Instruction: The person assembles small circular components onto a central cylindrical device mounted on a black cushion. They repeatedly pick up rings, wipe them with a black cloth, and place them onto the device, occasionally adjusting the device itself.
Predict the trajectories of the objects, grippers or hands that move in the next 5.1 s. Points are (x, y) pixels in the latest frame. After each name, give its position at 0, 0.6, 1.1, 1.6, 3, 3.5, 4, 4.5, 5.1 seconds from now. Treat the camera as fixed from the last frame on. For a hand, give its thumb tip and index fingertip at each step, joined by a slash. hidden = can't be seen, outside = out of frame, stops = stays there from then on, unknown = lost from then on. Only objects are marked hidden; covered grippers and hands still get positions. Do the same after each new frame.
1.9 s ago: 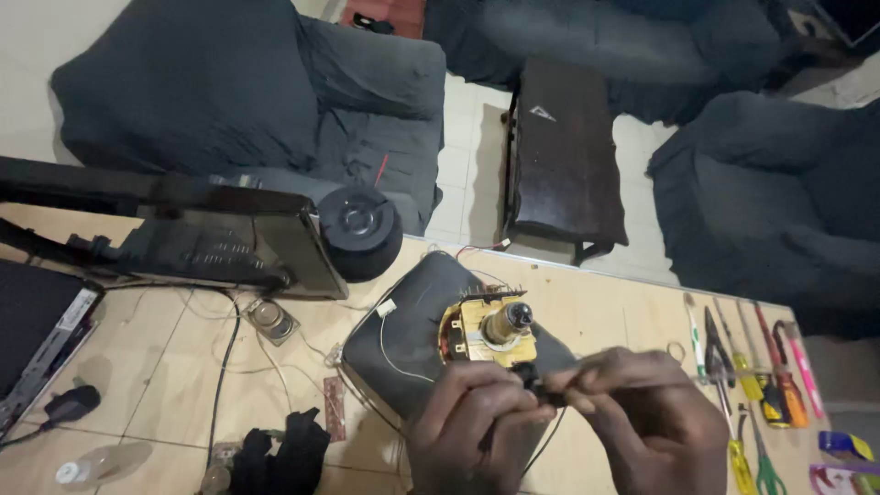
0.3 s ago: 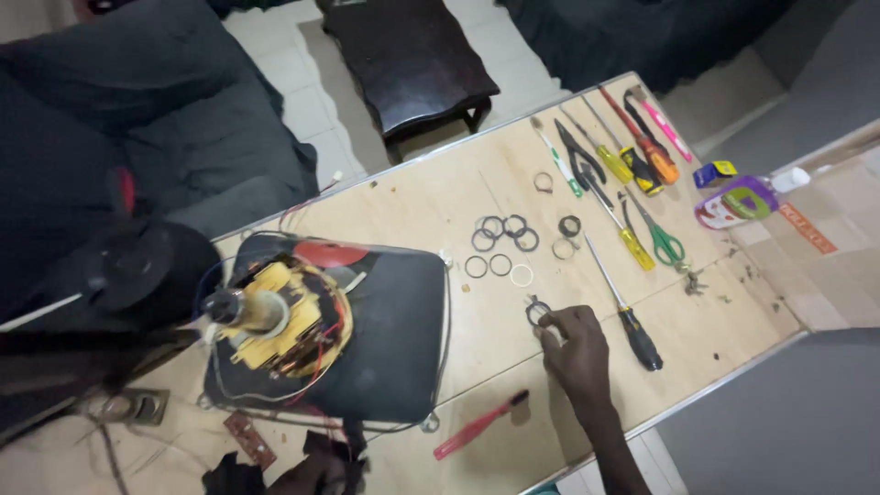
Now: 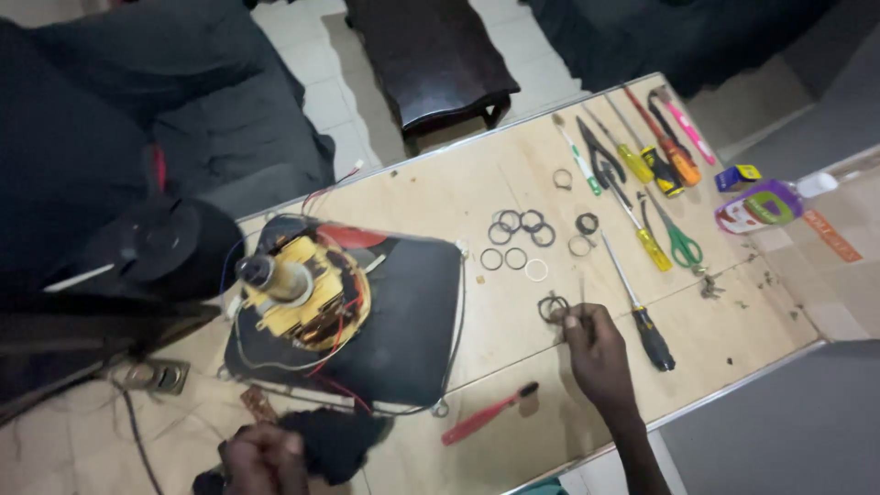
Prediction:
black wiping cloth: (337, 440) (337, 440) (335, 436) (344, 432) (371, 441) (371, 439) (333, 471) stops
dark tabbed ring: (555, 309) (319, 475) (349, 427) (342, 457) (385, 441) (265, 282) (266, 302) (295, 280) (287, 283)
left hand: (313, 417)/(314, 432) (313, 475)/(307, 467) (242, 470)/(252, 454) (326, 461)/(328, 435) (382, 459)/(367, 457) (382, 482)/(362, 430) (279, 455)/(286, 429) (280, 302)/(270, 266) (246, 371)/(219, 332)
right hand: (574, 323)/(569, 323) (333, 448)/(341, 441) (371, 429)/(374, 428) (342, 482)/(361, 477) (386, 415)/(398, 428) (269, 249)/(292, 255) (296, 285)/(276, 246) (326, 281)/(323, 265) (545, 263)/(541, 252)

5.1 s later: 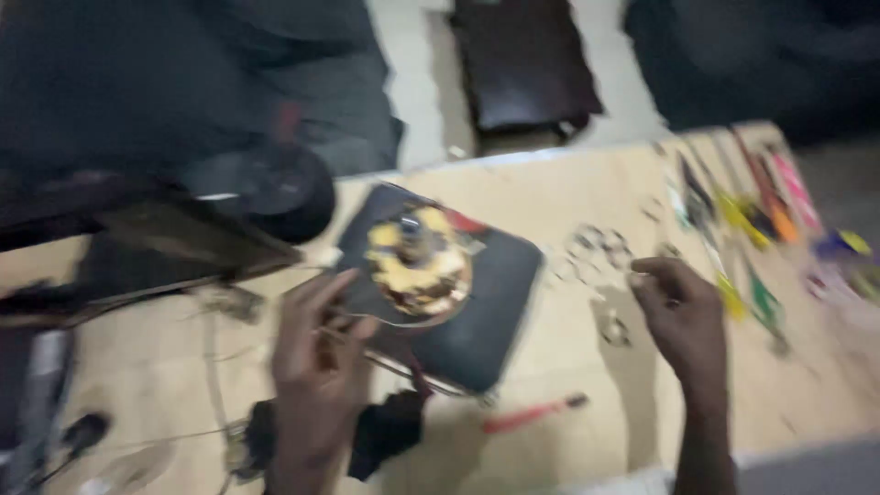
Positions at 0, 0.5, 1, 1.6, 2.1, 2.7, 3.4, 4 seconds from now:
black wiping cloth: (388, 429) (388, 429) (388, 429) (388, 429) (388, 429) (388, 429) (405, 416) (398, 438)
black ring with clamp tab: (613, 331) (608, 336) (562, 285) (389, 251) hidden hidden hidden hidden
white ring: (604, 296) (604, 296) hidden hidden hidden (609, 298) (561, 325) (392, 424)
thin metal rod: hidden (620, 307) (615, 231) (444, 169) (621, 220) (625, 278) (615, 291) (426, 392)
left hand: (365, 320)/(350, 279) (342, 368)/(341, 342) (354, 322)/(345, 278) (372, 279)/(349, 221) (427, 261)/(414, 219) (420, 266)/(411, 213) (382, 451)/(398, 434) (386, 417)/(380, 406)
right hand: (632, 285)/(629, 273) (602, 345)/(619, 330) (570, 270)/(564, 270) (433, 201)/(433, 200) (599, 251)/(599, 247) (596, 299)/(616, 289) (578, 326)/(578, 311) (412, 417)/(419, 418)

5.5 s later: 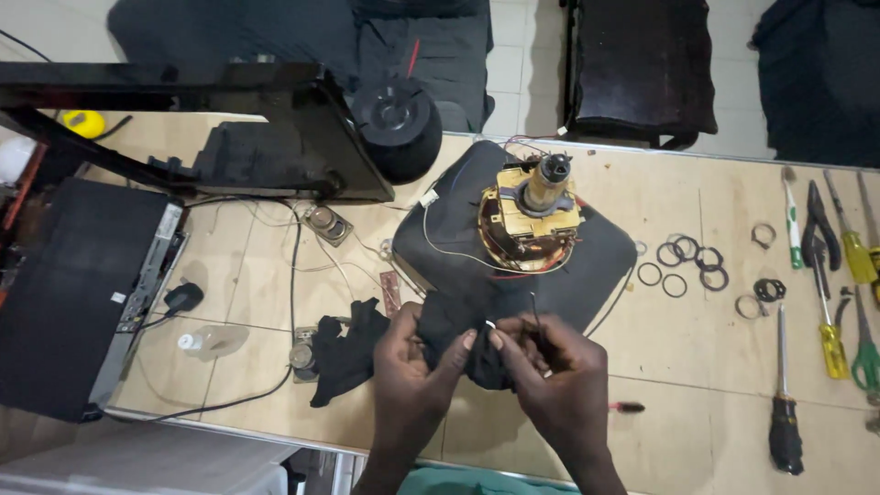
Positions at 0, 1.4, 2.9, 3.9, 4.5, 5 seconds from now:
black wiping cloth: (463, 337) (445, 362) (450, 356) (435, 360) (426, 369) (430, 369)
white ring: (490, 327) (539, 192) stops
thin metal rod: (536, 316) (658, 134) hidden hidden hidden (733, 253)
left hand: (472, 334)/(454, 327) (441, 353)/(433, 349) (446, 348)/(441, 347) (421, 354)/(422, 324) (409, 341)/(415, 324) (410, 341)/(428, 335)
right hand: (498, 338)/(501, 330) (591, 175)/(599, 140) (567, 182)/(587, 157) (772, 327)/(775, 315) (732, 303)/(736, 289) (696, 280)/(727, 275)

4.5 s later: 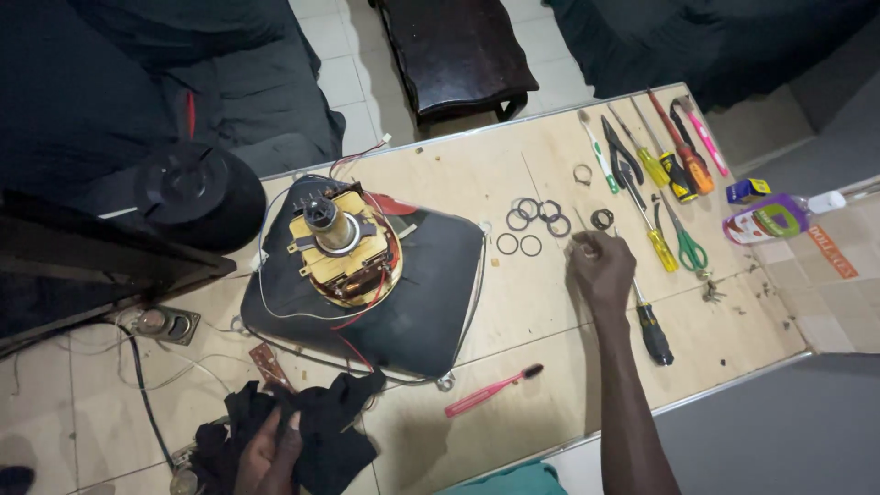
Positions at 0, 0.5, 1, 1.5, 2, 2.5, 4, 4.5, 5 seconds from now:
black wiping cloth: (330, 433) (331, 433) (335, 437) (330, 459) (346, 457) (348, 441) (335, 439) (365, 456) (395, 455)
dark flat ring: (558, 226) (557, 230) (451, 377) (345, 437) (359, 435) (363, 421) (344, 424) (380, 421) (425, 429)
thin metal rod: hidden (564, 203) (441, 394) (360, 405) (383, 385) (383, 384) (353, 381) (399, 362) hidden
left hand: (298, 416)/(304, 391) (297, 418)/(319, 398) (331, 435)/(340, 406) (320, 426)/(330, 456) (336, 434)/(347, 430) (363, 445)/(355, 432) (330, 425)/(344, 447) (374, 434)/(373, 433) (404, 457)/(406, 459)
right hand: (577, 248)/(575, 235) (546, 237)/(567, 224) (462, 360)/(464, 359) (353, 428)/(366, 428) (373, 403)/(387, 403) (383, 398)/(394, 396) (354, 416)/(365, 420) (384, 412)/(401, 410) (441, 429)/(446, 441)

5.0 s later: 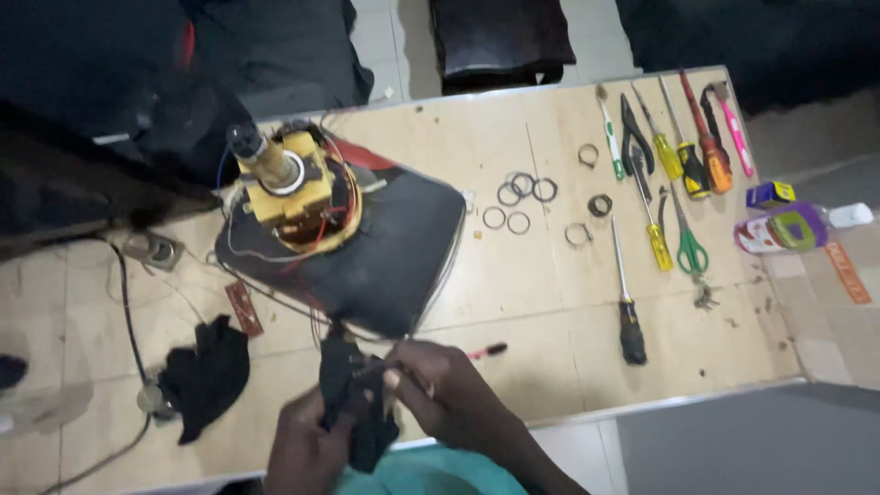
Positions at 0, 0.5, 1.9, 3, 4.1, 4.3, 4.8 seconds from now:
black wiping cloth: (355, 399) (293, 412) (251, 399) (274, 390) (284, 384) (266, 391) (280, 379)
dark flat ring: (375, 374) (267, 374) (271, 185) stops
dark flat ring: (509, 194) (509, 194) (509, 194) (483, 282) (302, 358) (292, 356) (300, 343)
thin metal rod: hidden hidden (464, 122) (524, 250) hidden hidden hidden
left hand: (363, 402)/(366, 404) (282, 379)/(293, 411) (267, 394)/(262, 370) (226, 401)/(259, 356) (270, 360)/(276, 368) (253, 360)/(261, 385) (270, 356)/(272, 362)
right hand: (387, 375)/(393, 388) (279, 384)/(291, 395) (442, 152)/(446, 157) (504, 270)/(502, 275) (313, 352)/(324, 340) (301, 353)/(313, 354) (308, 352)/(309, 365)

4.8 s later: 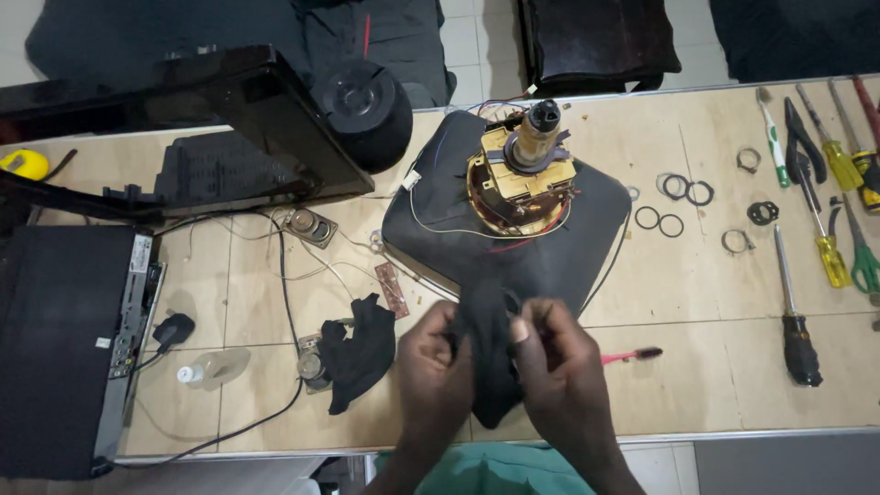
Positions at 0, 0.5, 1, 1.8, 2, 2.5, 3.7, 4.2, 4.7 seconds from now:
black wiping cloth: (488, 351) (500, 357) (481, 349) (482, 345) (474, 351) (447, 337) (450, 374) stops
dark flat ring: (512, 316) (529, 323) (522, 338) (511, 324) (501, 320) (545, 306) (530, 150) stops
dark flat ring: (698, 193) (698, 193) (698, 193) (698, 193) (698, 193) (698, 193) (698, 193) (698, 193) (706, 212)
thin metal rod: hidden (562, 316) hidden hidden hidden hidden (766, 117) (738, 177) hidden
left hand: (478, 327)/(481, 333) (495, 341)/(503, 315) (489, 318)/(498, 311) (481, 319)/(484, 326) (469, 313)/(481, 317) (448, 318)/(456, 315) (537, 182)/(517, 100) (553, 166)/(530, 121) (423, 234)/(424, 214)
right hand: (519, 326)/(519, 340) (534, 331)/(537, 353) (532, 333)/(539, 352) (514, 329)/(519, 328) (506, 322)/(506, 314) (566, 308)/(556, 303) (723, 152)/(704, 151) (721, 209)/(725, 198) (707, 212)/(727, 212)

